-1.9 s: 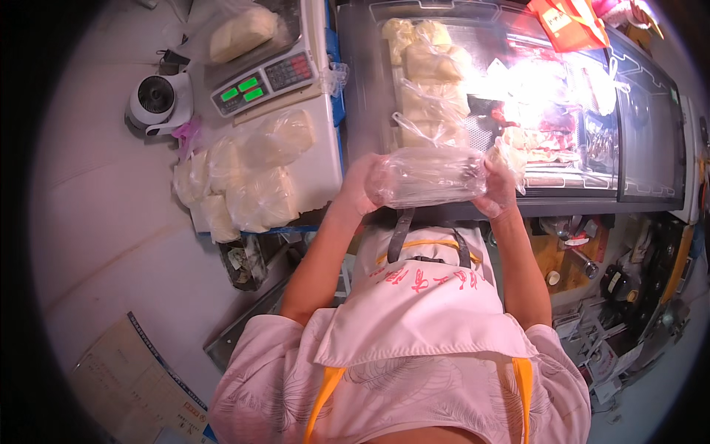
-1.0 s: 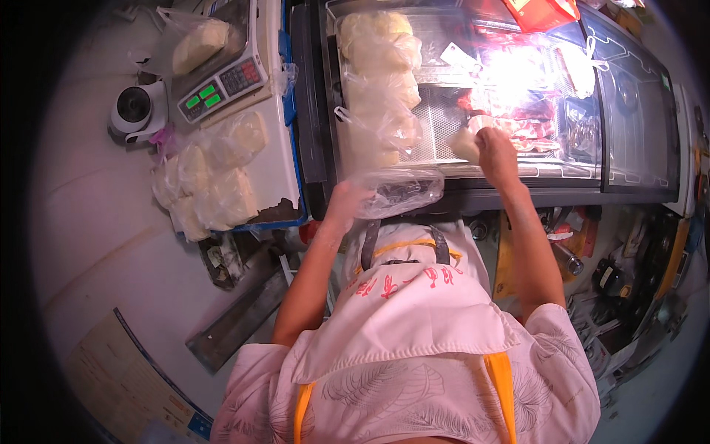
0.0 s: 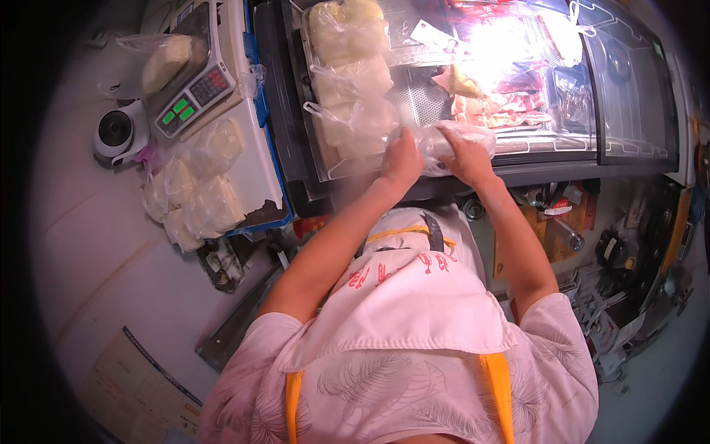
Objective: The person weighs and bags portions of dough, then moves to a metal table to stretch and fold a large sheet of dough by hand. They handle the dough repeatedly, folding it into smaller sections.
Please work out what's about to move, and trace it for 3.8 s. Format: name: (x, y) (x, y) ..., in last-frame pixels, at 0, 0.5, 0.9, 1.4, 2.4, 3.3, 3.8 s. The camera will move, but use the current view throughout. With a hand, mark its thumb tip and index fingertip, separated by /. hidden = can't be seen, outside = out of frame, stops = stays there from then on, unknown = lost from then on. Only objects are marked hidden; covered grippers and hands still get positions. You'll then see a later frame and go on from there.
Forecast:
clear plastic bag: (444, 148) (445, 130) (451, 140) (452, 137) (444, 129) stops
left hand: (417, 148)/(408, 138) (435, 149)/(444, 135) (429, 156)/(434, 119) (426, 151)/(430, 120) (156, 134)/(159, 133) (124, 57)/(126, 57) (124, 58)/(123, 57)
right hand: (444, 158)/(442, 127) (457, 145)/(462, 116) (469, 136)/(475, 132) (481, 134)/(489, 123) (301, 69)/(288, 62) (180, 34)/(186, 33) (181, 47)/(184, 37)

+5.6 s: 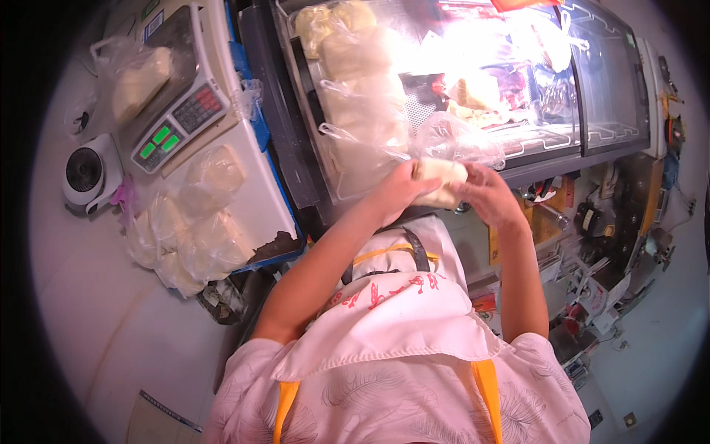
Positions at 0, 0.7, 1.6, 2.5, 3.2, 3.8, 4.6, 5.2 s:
plastic bag of dough sheets: (140, 82) hidden (134, 84) (160, 61) (156, 69) (148, 74) (158, 67) (147, 78)
stack of square dough sheets: (439, 182) (452, 134) (422, 147) stops
left hand: (440, 180)/(441, 168) (446, 150)/(432, 128) (82, 101)/(78, 109) (81, 101)/(85, 100) (75, 111)/(79, 109) (75, 109)/(78, 108) (86, 98)/(86, 94) (81, 105)/(82, 107)
right hand: (453, 182)/(445, 167) (457, 140)/(465, 126) (95, 73)/(100, 70) (164, 33)/(169, 28) (159, 39)/(160, 38) (150, 46)/(152, 46) (153, 47)/(158, 45) (133, 71)/(142, 59)

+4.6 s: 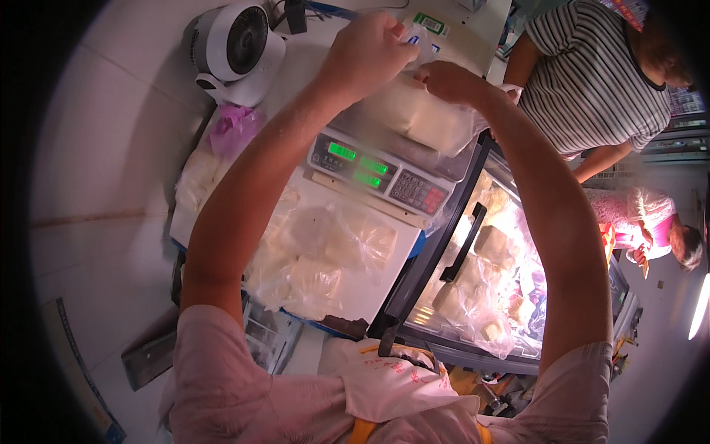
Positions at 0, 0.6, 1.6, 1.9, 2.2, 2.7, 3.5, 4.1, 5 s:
stack of square dough sheets: hidden hidden hidden (434, 76) (443, 64) (414, 108) (340, 207) (351, 220) (357, 241)
left hand: (415, 49)/(402, 35) (413, 48)/(396, 41) (393, 48)/(381, 43) (387, 33)/(376, 22) outside/(435, 3) (426, 79)/(437, 73) (335, 192)/(350, 180) (350, 208)/(362, 202) (352, 225)/(363, 224)
right hand: (428, 83)/(425, 83) (412, 81)/(418, 79) (412, 84)/(413, 76) (440, 64)/(441, 50) (451, 36)/(449, 14) (428, 59)/(433, 40) (419, 82)/(424, 79) (404, 80)/(410, 70) (432, 220)/(429, 205)

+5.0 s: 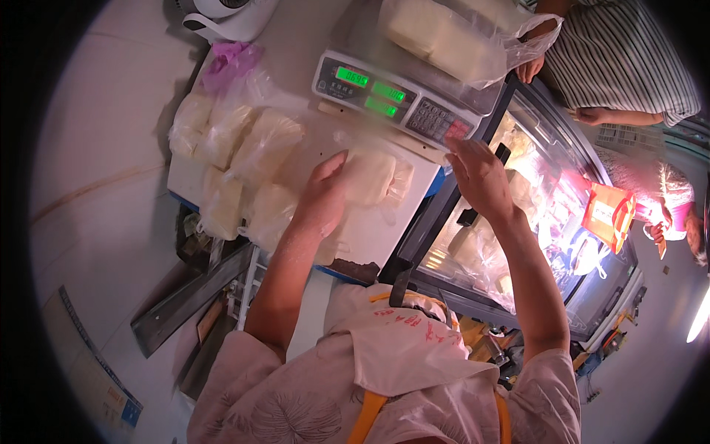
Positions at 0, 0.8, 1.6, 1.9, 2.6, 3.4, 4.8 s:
plastic bag of dough sheets: (446, 40) (446, 40) (445, 39) (441, 40) (418, 34) (423, 38) (559, 146)
stack of square dough sheets: (367, 178) (388, 182) (451, 205) (423, 191) (440, 196) (429, 186) (434, 174)
left hand: (361, 160)/(373, 158) (386, 166)/(392, 169) (457, 199)/(451, 206) (427, 181)/(435, 178) (440, 182)/(445, 172) (428, 175)/(435, 164) (415, 131)/(451, 150)
right hand: (452, 156)/(449, 139) (448, 142)/(441, 113) (467, 9)/(464, 8) (458, 13)/(456, 6) (431, 10)/outside (426, 5)/(423, 2) (520, 138)/(510, 123)

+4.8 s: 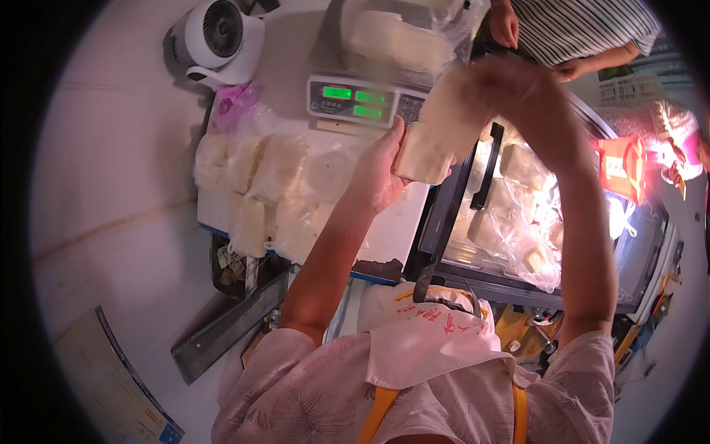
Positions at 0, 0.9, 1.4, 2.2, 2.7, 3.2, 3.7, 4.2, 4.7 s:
clear plastic bag: (536, 264) (536, 264) (534, 257) (537, 260) (539, 255) (532, 263) (555, 278) (563, 283) (550, 270)
stack of square dough sheets: (423, 154) (532, 285) (537, 260) stops
left hand: (398, 122)/(437, 133) (533, 274)/(526, 270) (527, 252)/(523, 251) (407, 140)/(401, 127) (479, 213)/(486, 208) (521, 246)/(519, 232) (536, 255)/(533, 252) (556, 271)/(556, 270) (557, 263)/(557, 256)
right hand: (471, 92)/(463, 84) (539, 281)/(535, 277) (534, 260)/(532, 267) (537, 277)/(534, 279) (554, 280)/(555, 285) (545, 275)/(543, 276) (573, 291)/(574, 293) (579, 286)/(577, 278) (559, 265)/(555, 261)

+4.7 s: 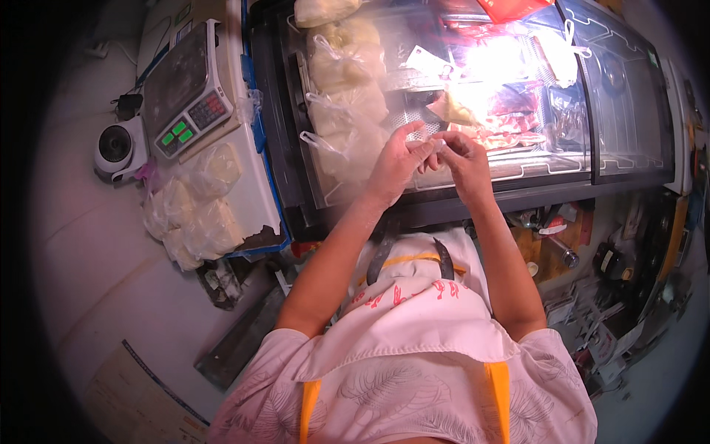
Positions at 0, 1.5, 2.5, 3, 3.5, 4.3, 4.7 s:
clear plastic bag: (430, 158) (426, 155) (409, 174) stops
purple banknote: (429, 63) (429, 63) (409, 38) (237, 233) (188, 274) (188, 274) hidden
left hand: (430, 143)/(435, 134) (391, 132)/(389, 131) (358, 248)/(360, 245) (290, 288)/(291, 286) (225, 273)/(228, 281) (215, 317)/(213, 314) (204, 303)/(203, 301)
right hand: (438, 145)/(433, 142) (464, 192)/(464, 183) (418, 49)/(425, 48) (227, 249)/(229, 246) (270, 248)/(266, 249) (198, 271)/(202, 261) (198, 297)/(197, 289)

